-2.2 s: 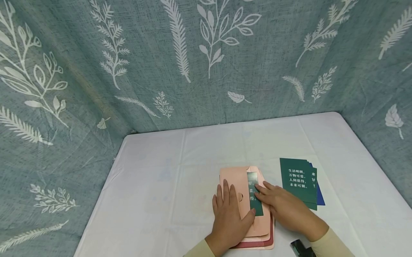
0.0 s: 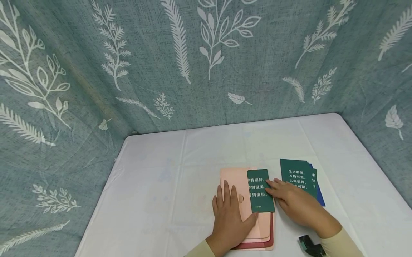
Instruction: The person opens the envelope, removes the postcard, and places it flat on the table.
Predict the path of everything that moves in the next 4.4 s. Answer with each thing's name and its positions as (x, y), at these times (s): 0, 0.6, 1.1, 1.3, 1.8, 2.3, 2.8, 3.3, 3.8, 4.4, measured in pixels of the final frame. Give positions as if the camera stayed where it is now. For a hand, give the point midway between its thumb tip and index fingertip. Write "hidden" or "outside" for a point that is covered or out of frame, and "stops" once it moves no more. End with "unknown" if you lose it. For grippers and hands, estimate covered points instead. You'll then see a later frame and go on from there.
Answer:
green postcard with three lines of white text: (259, 191) (259, 190) (259, 190) (259, 190) (259, 190) (260, 189) (263, 189) (266, 188) (270, 184) (280, 177)
right hand: (260, 191) (267, 171) (267, 173) (265, 175) (259, 181) (258, 185) (262, 184) (265, 180) (272, 177) (281, 172)

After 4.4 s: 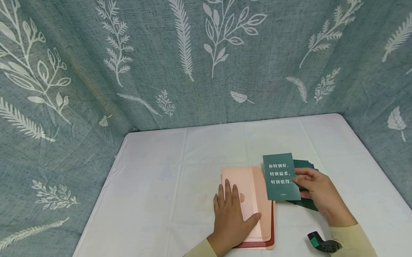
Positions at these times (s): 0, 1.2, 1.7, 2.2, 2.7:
green postcard with three lines of white text: (281, 177) (297, 176) (299, 180) stops
right hand: (283, 172) (298, 170) (303, 175) (305, 173) (309, 172)

